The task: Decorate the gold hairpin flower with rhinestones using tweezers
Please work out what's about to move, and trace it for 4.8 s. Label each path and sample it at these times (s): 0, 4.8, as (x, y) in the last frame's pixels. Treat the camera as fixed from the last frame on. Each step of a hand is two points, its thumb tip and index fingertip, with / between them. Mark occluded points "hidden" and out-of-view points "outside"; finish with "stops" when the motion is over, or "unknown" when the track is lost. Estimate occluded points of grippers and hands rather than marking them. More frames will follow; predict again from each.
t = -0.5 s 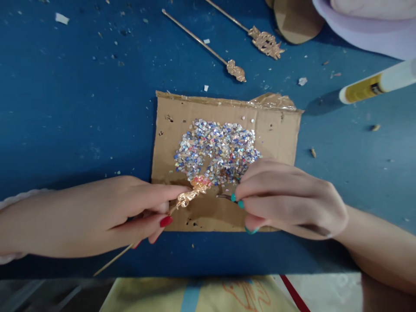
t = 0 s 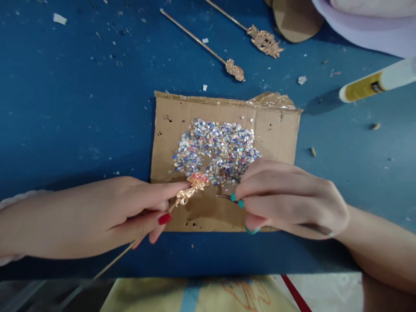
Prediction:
metal tweezers: (226, 197) (293, 216)

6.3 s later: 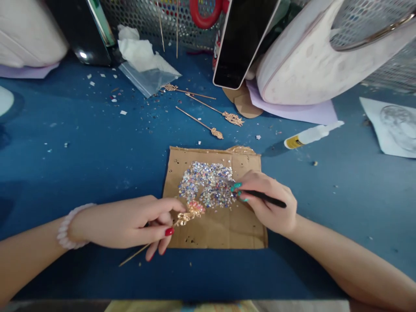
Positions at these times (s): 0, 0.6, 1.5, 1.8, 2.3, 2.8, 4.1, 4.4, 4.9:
gold hairpin with pink flower: (182, 219) (183, 215) (194, 244) (187, 244) (189, 228) (188, 218) (187, 224) stops
metal tweezers: (257, 194) (246, 192) (245, 192) (250, 200) (257, 189) (253, 181) (253, 187) (252, 184) (252, 189)
left hand: (173, 230)/(190, 222) (181, 234)/(191, 222) (190, 264)/(193, 253) (173, 263)/(172, 256) (186, 249)/(205, 238) (191, 237)/(194, 231) (180, 243)/(197, 237) (182, 242)/(200, 239) (186, 238)/(198, 237)
right hand: (234, 195)/(229, 195) (233, 188)/(226, 196) (234, 186)/(229, 196) (237, 193)/(230, 202) (239, 186)/(235, 191) (240, 176)/(232, 183) (234, 182)/(225, 189) (234, 179)/(227, 186) (232, 181)/(227, 191)

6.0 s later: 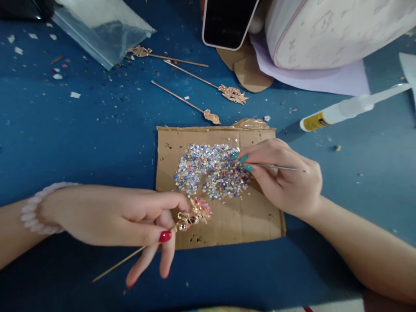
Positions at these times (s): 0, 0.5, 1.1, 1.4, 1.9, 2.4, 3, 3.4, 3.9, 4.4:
metal tweezers: (268, 166) (268, 165) (271, 164) (269, 162) (268, 156) (271, 160) (281, 227) (279, 235) stops
left hand: (178, 230)/(185, 236) (183, 234)/(199, 232) (180, 235)/(196, 233) (181, 240)/(194, 235) (174, 229)/(195, 234) (178, 230)/(192, 234) (192, 231)/(212, 208) (190, 225)/(212, 207) (188, 234)/(215, 205) (188, 227)/(212, 204)
right hand: (242, 160)/(237, 169) (246, 160)/(241, 169) (248, 160)/(243, 169) (247, 157)/(242, 168) (244, 154)/(237, 162) (244, 156)/(237, 164) (241, 213)/(239, 230) (241, 214)/(235, 232) (239, 217)/(231, 227) (246, 225)/(231, 226)

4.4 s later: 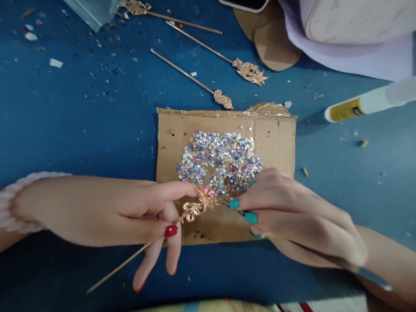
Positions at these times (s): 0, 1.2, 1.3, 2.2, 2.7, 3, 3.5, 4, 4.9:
gold hairpin with pink flower: (189, 212) (190, 213) (189, 213) (189, 214) (189, 214) (188, 214) (189, 219) (189, 224) (188, 226)
metal tweezers: (303, 247) (308, 256) (308, 255) (313, 256) (311, 245) (304, 227) (280, 208) (282, 211) (285, 205)
left hand: (193, 227)/(216, 198) (194, 245)/(222, 203) (191, 246)/(223, 202) (195, 247)/(223, 203) (198, 236)/(219, 206) (198, 233)/(215, 208) (187, 230)/(216, 218) (188, 232)/(197, 239) (186, 230)/(202, 240)
right hand: (259, 228)/(240, 227) (254, 221)/(245, 240) (255, 220)/(245, 240) (261, 234)/(244, 232) (261, 222)/(250, 229) (253, 207)/(250, 217) (243, 192)/(242, 207) (249, 190)/(243, 208) (249, 191)/(246, 206)

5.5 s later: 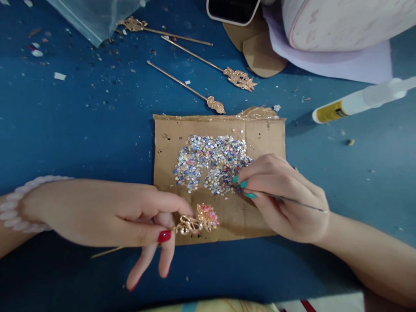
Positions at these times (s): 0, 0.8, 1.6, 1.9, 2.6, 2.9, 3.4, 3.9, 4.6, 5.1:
metal tweezers: (277, 197) (274, 205) (272, 217) (272, 212) (272, 215) (276, 208) (279, 202) (277, 204) (280, 198) (282, 193)
left hand: (183, 231)/(190, 243) (180, 231)/(184, 244) (181, 229)/(187, 244) (182, 231)/(193, 242) (181, 233)/(196, 241) (183, 237)/(191, 245) (184, 242)/(191, 242) (181, 247)/(191, 242) (184, 250)/(189, 242) (177, 247)/(192, 242)
right hand: (242, 186)/(239, 199) (243, 190)/(239, 207) (245, 193)/(233, 209) (246, 191)/(235, 206) (247, 194)/(234, 208) (246, 191)/(238, 204) (244, 190)/(240, 201) (247, 188)/(239, 204) (243, 194)/(241, 202) (245, 188)/(242, 197)

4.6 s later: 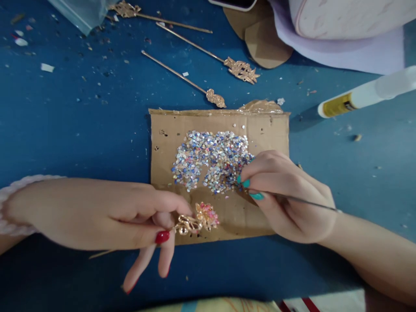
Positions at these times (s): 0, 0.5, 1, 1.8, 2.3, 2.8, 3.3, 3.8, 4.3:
metal tweezers: (283, 197) (285, 192) (284, 194) (288, 184) (288, 189) (285, 197) (283, 201) (283, 199) (284, 205)
left hand: (183, 250)/(188, 242) (175, 247)/(191, 241) (174, 244)/(191, 238) (170, 248)/(195, 235) (172, 243)/(194, 236) (178, 245)/(199, 225) (180, 249)/(198, 228) (181, 247)/(202, 223) (183, 241)/(204, 220)
right hand: (244, 192)/(242, 201) (246, 186)/(243, 196) (242, 185)/(242, 197) (245, 182)/(242, 197) (245, 187)/(240, 197) (242, 195)/(241, 202) (243, 196)/(242, 207) (240, 193)/(240, 204) (245, 190)/(242, 207)

